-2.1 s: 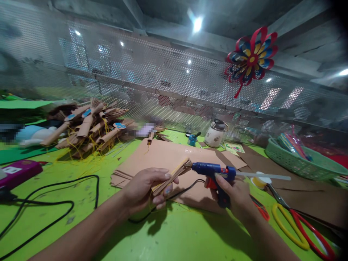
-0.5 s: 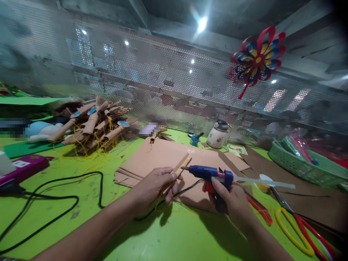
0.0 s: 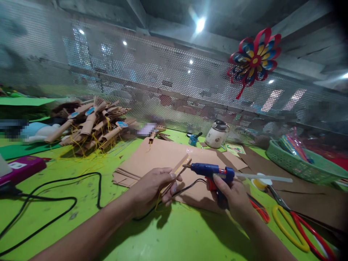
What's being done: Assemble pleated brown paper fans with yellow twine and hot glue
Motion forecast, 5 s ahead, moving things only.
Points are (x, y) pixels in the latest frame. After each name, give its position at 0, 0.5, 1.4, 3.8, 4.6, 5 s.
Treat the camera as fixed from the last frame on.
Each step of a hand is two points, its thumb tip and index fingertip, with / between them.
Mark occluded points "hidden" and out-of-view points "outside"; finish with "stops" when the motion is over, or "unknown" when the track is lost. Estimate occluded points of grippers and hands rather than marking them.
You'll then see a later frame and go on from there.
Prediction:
blue hot glue gun: (214, 175) (216, 175) (223, 169) (217, 178) (215, 175) (222, 171)
left hand: (177, 177)/(180, 182) (178, 177)/(179, 183) (176, 175)/(181, 180) (177, 176)/(181, 181) (180, 177)/(181, 186) (182, 178)/(177, 189)
right hand: (214, 178)/(211, 193) (214, 178)/(213, 193) (222, 172)/(217, 182) (214, 183)/(212, 188) (213, 181)/(211, 187) (220, 175)/(216, 184)

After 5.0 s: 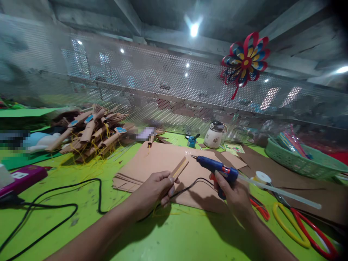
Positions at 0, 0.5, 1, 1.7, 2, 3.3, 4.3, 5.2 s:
pleated brown paper fan with yellow twine: (174, 176) (173, 177) (164, 167) (171, 169) (183, 165) (193, 175) (193, 176) (185, 178)
blue hot glue gun: (219, 170) (213, 164) (204, 163) (194, 162) (197, 172) (203, 185) stops
left hand: (179, 180)/(175, 190) (178, 181)/(176, 190) (168, 171)/(169, 174) (175, 172)/(175, 173) (187, 169)/(189, 171) (197, 178)/(195, 188) (195, 179)/(192, 189) (186, 176)/(189, 181)
right hand: (216, 175)/(213, 184) (211, 166)/(210, 163) unknown

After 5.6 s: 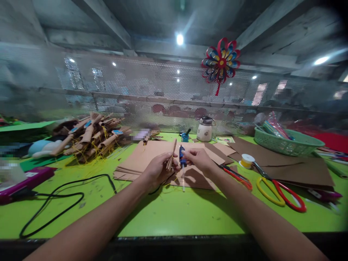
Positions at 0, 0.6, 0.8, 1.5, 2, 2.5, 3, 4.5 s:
left hand: (173, 155)/(177, 157) (169, 153)/(174, 154) (171, 154)/(175, 154) (169, 153)/(172, 153) (169, 153)/(173, 154) (173, 153)/(176, 155) (170, 153)/(171, 155) (173, 155)/(173, 156)
right hand: (181, 153)/(185, 160) (166, 176)/(170, 176) (164, 182)/(165, 186) (160, 204)/(168, 203) (186, 149)/(188, 157) (166, 168)/(172, 174) (163, 171)/(171, 181) (171, 169)/(173, 174)

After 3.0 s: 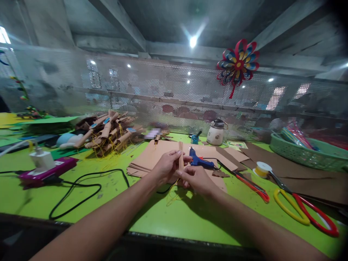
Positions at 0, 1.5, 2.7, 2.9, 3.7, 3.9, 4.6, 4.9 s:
pleated brown paper fan with yellow twine: (181, 160) (184, 163) (181, 153) (178, 150) (184, 150) (187, 155) (192, 165) (185, 157)
left hand: (182, 153)/(183, 155) (185, 155)/(186, 157) (179, 148)/(180, 146) (177, 146)/(178, 143) (182, 145)/(186, 142) (187, 151)/(192, 148) (193, 157)/(200, 156) (184, 152)/(191, 151)
right hand: (176, 171)/(183, 181) (184, 170)/(186, 175) (177, 173)/(176, 161) (182, 168)/(186, 159) (172, 182)/(173, 188) unknown

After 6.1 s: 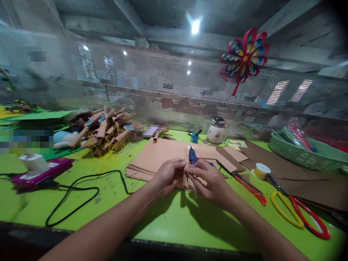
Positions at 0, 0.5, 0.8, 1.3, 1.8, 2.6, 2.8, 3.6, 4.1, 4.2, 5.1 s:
pleated brown paper fan with yellow twine: (185, 172) (186, 171) (186, 172) (186, 179) (181, 163) (172, 156) (164, 148) (175, 161) (175, 163) stops
blue hot glue gun: (194, 157) (194, 157) (194, 157) (194, 157) (194, 157) (199, 154) (220, 142) (200, 154) (198, 156) (198, 156) (199, 160)
left hand: (188, 166)/(189, 165) (188, 165)/(189, 165) (189, 165)/(191, 167) (190, 168)/(190, 171) (182, 157)/(188, 158) (171, 149)/(177, 149) (166, 144)/(172, 143) (176, 156)/(179, 156) (178, 157)/(179, 157) stops
right hand: (193, 178)/(185, 175) (195, 176)/(186, 172) (194, 179)/(185, 175) (195, 180)/(187, 178) (210, 151)/(213, 158) (205, 160)/(202, 154) (216, 147)/(216, 143) (207, 161)/(204, 175) (204, 163)/(202, 176) (203, 163)/(202, 177) (204, 167)/(209, 182)

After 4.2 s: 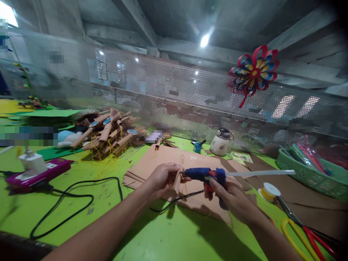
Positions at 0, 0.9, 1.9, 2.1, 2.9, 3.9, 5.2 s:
blue hot glue gun: (207, 178) (209, 182) (210, 185) (212, 178) (219, 179) (218, 181) (212, 187)
right hand: (209, 181)/(206, 196) (210, 185)/(215, 203) (210, 185)/(214, 203) (212, 180)/(214, 197) (215, 180)/(218, 198) (214, 180)/(221, 200) (211, 189)/(219, 207)

